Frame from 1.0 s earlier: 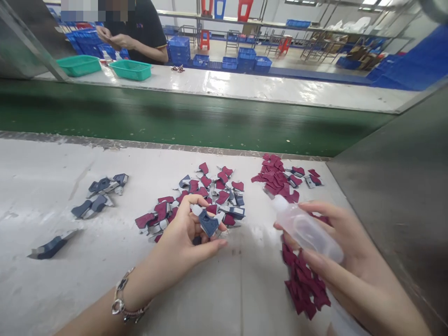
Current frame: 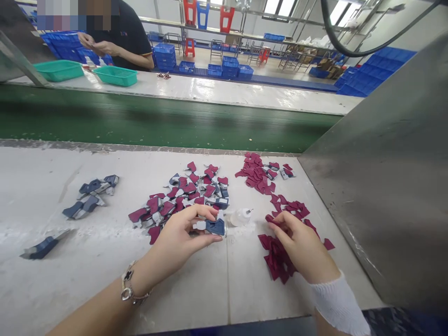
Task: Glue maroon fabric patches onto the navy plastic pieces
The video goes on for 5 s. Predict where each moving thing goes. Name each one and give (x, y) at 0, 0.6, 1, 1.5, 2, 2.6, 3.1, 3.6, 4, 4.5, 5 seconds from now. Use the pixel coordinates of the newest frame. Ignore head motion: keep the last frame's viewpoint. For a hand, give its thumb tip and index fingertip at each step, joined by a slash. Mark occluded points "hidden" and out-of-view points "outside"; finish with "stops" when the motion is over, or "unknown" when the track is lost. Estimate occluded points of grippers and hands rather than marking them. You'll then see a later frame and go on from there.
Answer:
navy and grey plastic piece: (214, 227) (228, 282) (238, 298) (240, 299) (240, 324) (235, 320) (238, 332) (238, 332) (221, 291) hidden hidden
maroon fabric patch: (272, 219) (236, 294) (239, 307) (235, 319) (235, 325) (234, 334) outside (230, 319) (225, 302) hidden hidden
navy and grey plastic piece: (42, 247) (42, 247) (42, 247) (42, 247) (42, 247) (42, 247) (42, 247) (42, 247) (42, 247) (42, 247) (53, 245)
left hand: (219, 233)/(212, 223) (228, 291)/(228, 286) (236, 313)/(236, 305) (236, 320)/(236, 316) outside (245, 335)/(243, 317) outside outside (235, 305)/(220, 305) (162, 190)/(155, 184) (75, 243)/(67, 243)
right hand: (267, 223)/(271, 231) (243, 288)/(256, 279) (247, 316)/(252, 285) (240, 299)/(232, 303) (239, 334)/(227, 330) (247, 332)/(222, 312) outside/(229, 328) outside/(229, 330) (234, 301)/(224, 281) (229, 220)/(233, 204) (236, 221)/(242, 204)

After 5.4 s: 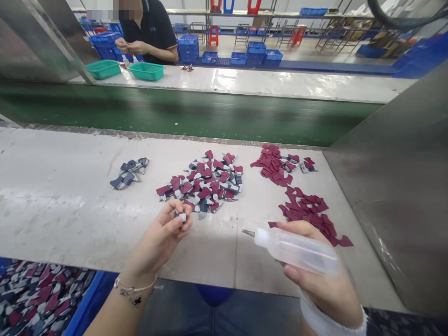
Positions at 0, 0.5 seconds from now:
translucent glue bottle: (298, 249) (288, 254)
navy and grey plastic piece: (180, 217) (200, 231)
left hand: (182, 212)/(180, 212) (201, 218)/(202, 227)
right hand: (278, 258)/(277, 227) (278, 271)/(269, 234)

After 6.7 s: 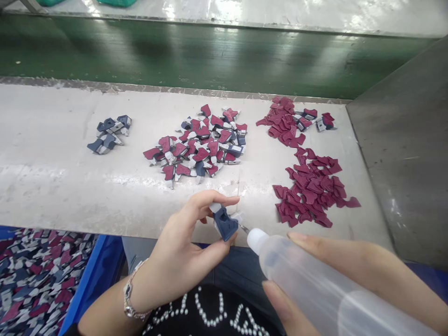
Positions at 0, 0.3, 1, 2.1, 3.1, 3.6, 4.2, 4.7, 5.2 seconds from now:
translucent glue bottle: (326, 294) (372, 239) (259, 172) (254, 166) stops
navy and grey plastic piece: (225, 222) (214, 218) (214, 203) (229, 206) (221, 210) (221, 216) (222, 216) (230, 229) (236, 236)
maroon fabric patch: hidden hidden hidden (292, 195) (229, 211) (229, 219) (226, 220) hidden hidden
left hand: (222, 235)/(232, 200) (225, 227)/(214, 204) (217, 208)/(214, 199) (236, 214)/(226, 203) (227, 223)/(224, 207) (228, 229)/(225, 217) (229, 226)/(224, 210) (246, 245)/(245, 230) (247, 253)/(245, 248)
right hand: (266, 278)/(253, 279) (320, 236)/(340, 191) (247, 172)/(257, 165) (295, 192)/(293, 193) (236, 208)/(246, 208) (236, 208)/(230, 200) (240, 215)/(226, 201) (244, 232)/(229, 232) (242, 242)/(225, 232)

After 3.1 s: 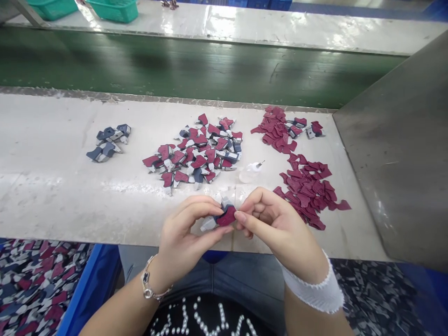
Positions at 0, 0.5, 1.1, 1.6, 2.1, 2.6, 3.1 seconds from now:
navy and grey plastic piece: (218, 216) (219, 221) (219, 221) (228, 234) (234, 240) (237, 246) (231, 240)
maroon fabric patch: (227, 217) (226, 224) (224, 224) hidden hidden hidden (230, 248)
left hand: (225, 228)/(222, 213) (226, 234)/(223, 222) (227, 230)/(222, 216) (243, 249)/(242, 234) (244, 257)/(242, 252) (245, 259)/(246, 258) (243, 262)/(240, 241)
right hand: (233, 213)/(242, 213) (233, 213)/(227, 206) (237, 220)/(224, 206) (241, 236)/(226, 236) (239, 246)/(223, 236) (240, 252)/(229, 249) (238, 244)/(223, 233)

